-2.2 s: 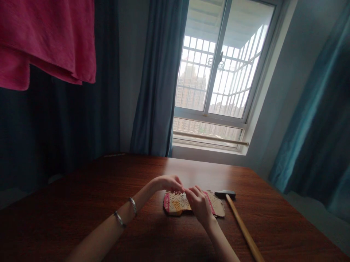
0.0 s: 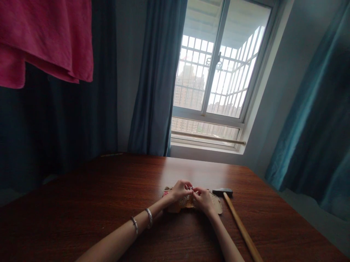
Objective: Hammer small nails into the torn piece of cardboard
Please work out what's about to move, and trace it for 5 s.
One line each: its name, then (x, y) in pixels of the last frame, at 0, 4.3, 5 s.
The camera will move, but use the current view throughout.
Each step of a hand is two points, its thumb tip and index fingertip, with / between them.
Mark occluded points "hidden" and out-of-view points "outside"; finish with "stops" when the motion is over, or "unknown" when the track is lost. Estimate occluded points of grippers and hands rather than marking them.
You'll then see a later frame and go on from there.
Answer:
left hand: (193, 191)/(193, 189) (191, 190)/(192, 190) (189, 180)/(191, 181)
right hand: (194, 192)/(192, 192) (250, 234)/(251, 231) (233, 213)/(232, 207)

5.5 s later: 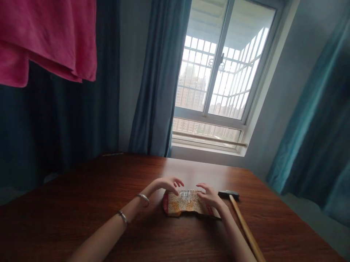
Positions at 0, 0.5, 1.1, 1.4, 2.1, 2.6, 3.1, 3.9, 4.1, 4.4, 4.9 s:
torn cardboard piece with nails: (193, 203) (192, 203) (192, 203) (192, 204) (192, 204) (191, 203) (195, 206) (268, 226) (269, 228) (278, 233) (278, 233)
left hand: (177, 195)/(184, 188) (178, 203)/(183, 191) (179, 203)/(183, 192) (179, 200)/(183, 192) (179, 196)/(183, 193) (178, 195)/(182, 192) (180, 180)/(182, 184) (177, 179)/(176, 182) (176, 179)/(176, 182) (176, 181)/(176, 184) (180, 184)/(180, 188)
right hand: (200, 194)/(196, 187) (195, 198)/(193, 193) (194, 199)/(192, 190) (196, 197)/(193, 188) (193, 197)/(192, 193) (193, 197)/(191, 194) (198, 198)/(196, 192) (267, 213)/(267, 215) (268, 215)/(268, 217) (257, 222)/(258, 219) (241, 230)/(240, 231)

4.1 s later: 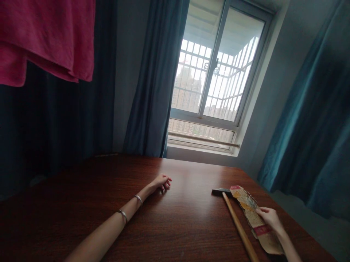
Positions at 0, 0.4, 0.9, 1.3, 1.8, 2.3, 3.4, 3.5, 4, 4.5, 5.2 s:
wooden-handled hammer: (234, 215) (234, 215) (231, 213) (191, 203) (143, 205) (92, 206) (84, 211) (83, 211) (82, 212) (80, 212) (75, 214)
torn cardboard piece with nails: (255, 216) (260, 218) (260, 218) (260, 218) (260, 218) (255, 213) (253, 212) (252, 211) (229, 200) (187, 186) (155, 189)
left hand: (172, 178)/(171, 181) (172, 180)/(172, 183) (176, 183)/(175, 187) (195, 188)/(192, 191) unknown
right hand: (257, 209)/(257, 211) (247, 215)/(248, 213) (233, 223)/(232, 224) (191, 214)/(191, 209) (208, 206)/(209, 195) (255, 216)/(275, 211) (250, 220)/(267, 212) (250, 220)/(265, 211) (229, 207)/(236, 194) (192, 195)/(195, 179) (167, 182)/(165, 179)

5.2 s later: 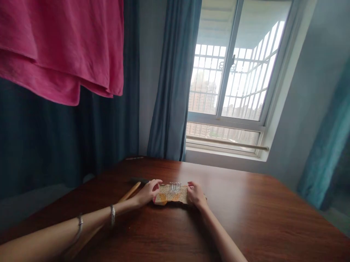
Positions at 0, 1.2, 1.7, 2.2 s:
left hand: (157, 190)/(162, 183) (169, 190)/(170, 189) stops
right hand: (189, 187)/(187, 183) (182, 189)/(179, 189) (181, 189)/(179, 190) (182, 183)/(181, 184)

